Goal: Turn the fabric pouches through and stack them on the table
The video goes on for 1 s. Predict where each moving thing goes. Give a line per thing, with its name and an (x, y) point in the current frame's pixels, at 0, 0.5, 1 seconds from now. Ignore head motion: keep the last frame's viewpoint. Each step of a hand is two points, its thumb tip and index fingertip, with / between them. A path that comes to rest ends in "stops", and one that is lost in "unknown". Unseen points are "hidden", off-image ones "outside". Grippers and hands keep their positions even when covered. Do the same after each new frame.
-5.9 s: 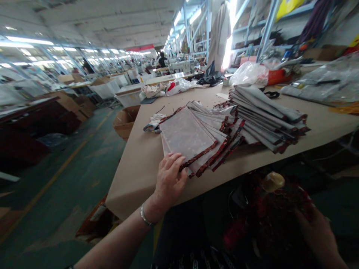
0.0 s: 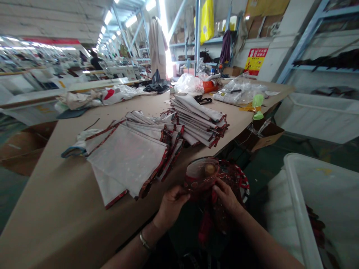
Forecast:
red patterned pouch with white lining: (206, 183) (216, 192) (226, 202)
left hand: (189, 196)/(188, 197) (162, 215)/(168, 213) (142, 191)/(145, 180)

